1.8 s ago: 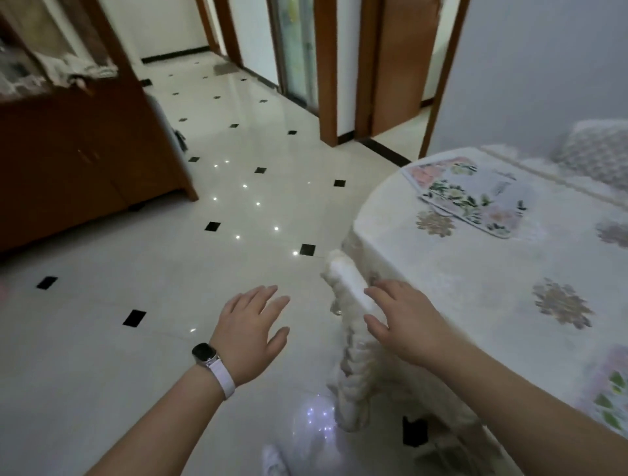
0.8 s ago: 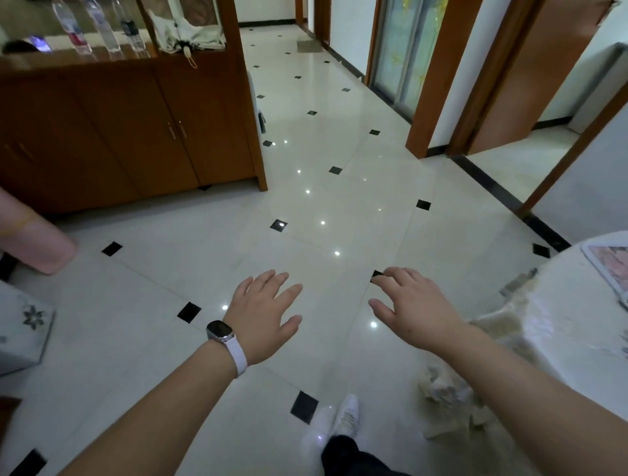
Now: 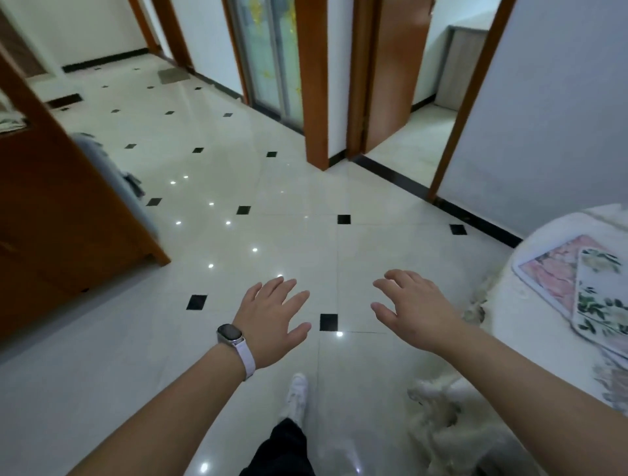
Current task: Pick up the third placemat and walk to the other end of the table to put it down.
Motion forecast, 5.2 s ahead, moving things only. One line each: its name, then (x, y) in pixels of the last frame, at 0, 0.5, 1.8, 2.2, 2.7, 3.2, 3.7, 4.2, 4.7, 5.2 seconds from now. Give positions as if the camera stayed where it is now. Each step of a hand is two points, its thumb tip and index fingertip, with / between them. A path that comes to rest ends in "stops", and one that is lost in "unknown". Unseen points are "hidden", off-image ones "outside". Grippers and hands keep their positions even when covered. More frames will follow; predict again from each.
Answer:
white floral placemat with 'Beautiful' text: (604, 299) (604, 299) (604, 299) outside outside outside outside outside (611, 184) outside
left hand: (306, 326)/(302, 299) (336, 213)/(340, 203) (588, 237)/(591, 242) (606, 247)/(605, 256) outside outside outside (622, 177)/outside (588, 142)/(596, 136) (622, 97)/outside
right hand: (375, 303)/(376, 282) (394, 212)/(403, 204) (626, 297)/outside outside outside outside outside outside outside outside

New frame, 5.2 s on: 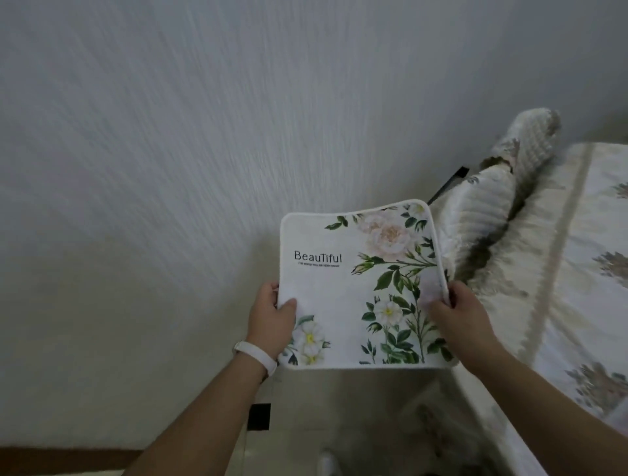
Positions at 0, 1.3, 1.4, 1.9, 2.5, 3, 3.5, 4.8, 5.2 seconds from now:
white floral placemat with 'Beautiful' text: (363, 288) (461, 131) (489, 134) (581, 148) outside (625, 171) (614, 168) (600, 199) (598, 202)
left hand: (293, 299)/(290, 287) (403, 137)/(408, 121) (430, 135)/(438, 117) (531, 128)/(548, 117) (588, 143)/(605, 135) (594, 137)/(610, 133) (605, 138)/(620, 136) (598, 163)/(609, 167) (560, 166)/(599, 168)
right hand: (429, 293)/(433, 301) (506, 144)/(506, 142) (533, 151)/(533, 149) (610, 162)/(607, 160) outside outside (605, 175)/(601, 174) (582, 202)/(590, 205) (553, 191)/(578, 210)

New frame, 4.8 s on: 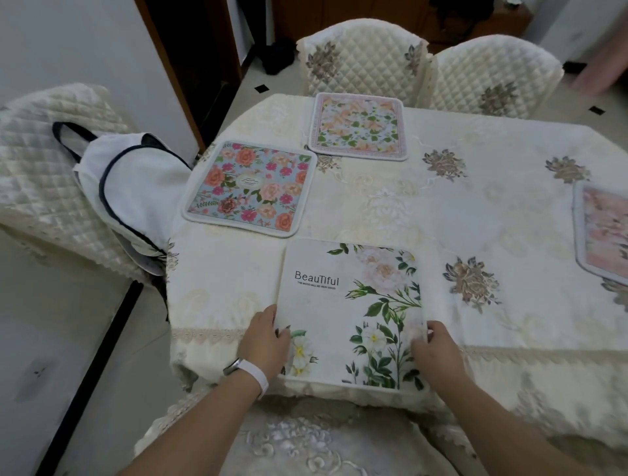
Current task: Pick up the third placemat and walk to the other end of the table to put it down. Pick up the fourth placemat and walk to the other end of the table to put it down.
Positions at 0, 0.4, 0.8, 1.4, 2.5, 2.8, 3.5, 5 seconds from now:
left hand: (289, 326)/(286, 309) (303, 379)/(287, 320) (304, 379)/(289, 321) (313, 381)/(293, 322) outside outside outside outside
right hand: (418, 340)/(420, 330) (395, 380)/(414, 338) (388, 388)/(410, 335) (416, 381)/(424, 339) outside outside outside outside

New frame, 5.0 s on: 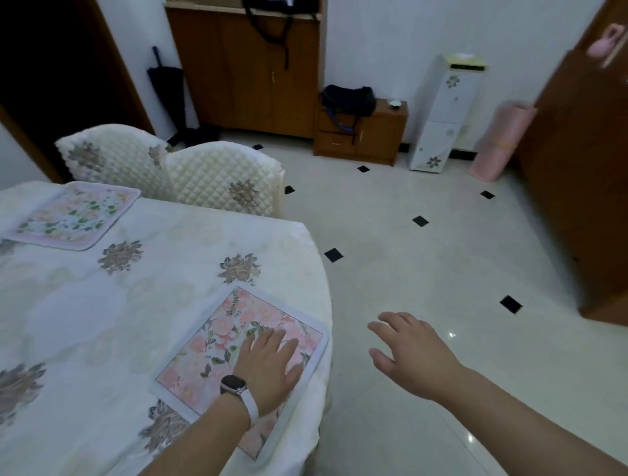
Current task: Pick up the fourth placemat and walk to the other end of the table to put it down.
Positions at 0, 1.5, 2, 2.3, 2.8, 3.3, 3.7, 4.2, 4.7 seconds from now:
pink rose placemat: (240, 365) (256, 352) (266, 321) (276, 290) (316, 220) (297, 206) (270, 206) (223, 208) (217, 224)
left hand: (293, 373)/(288, 360) (237, 419)/(211, 426) (240, 370)/(229, 362) (253, 331)/(246, 325) (305, 239)/(300, 235) (295, 228)/(289, 221) (263, 234)/(257, 231) (208, 233)/(201, 233) (210, 246)/(204, 247)
right hand: (374, 349)/(371, 330) (296, 308)/(287, 302) (307, 285)/(297, 280) (314, 259)/(304, 254) (350, 198)/(341, 193) (328, 177)/(320, 174) (300, 174)/(290, 170) (256, 176)/(247, 173) (243, 192)/(235, 191)

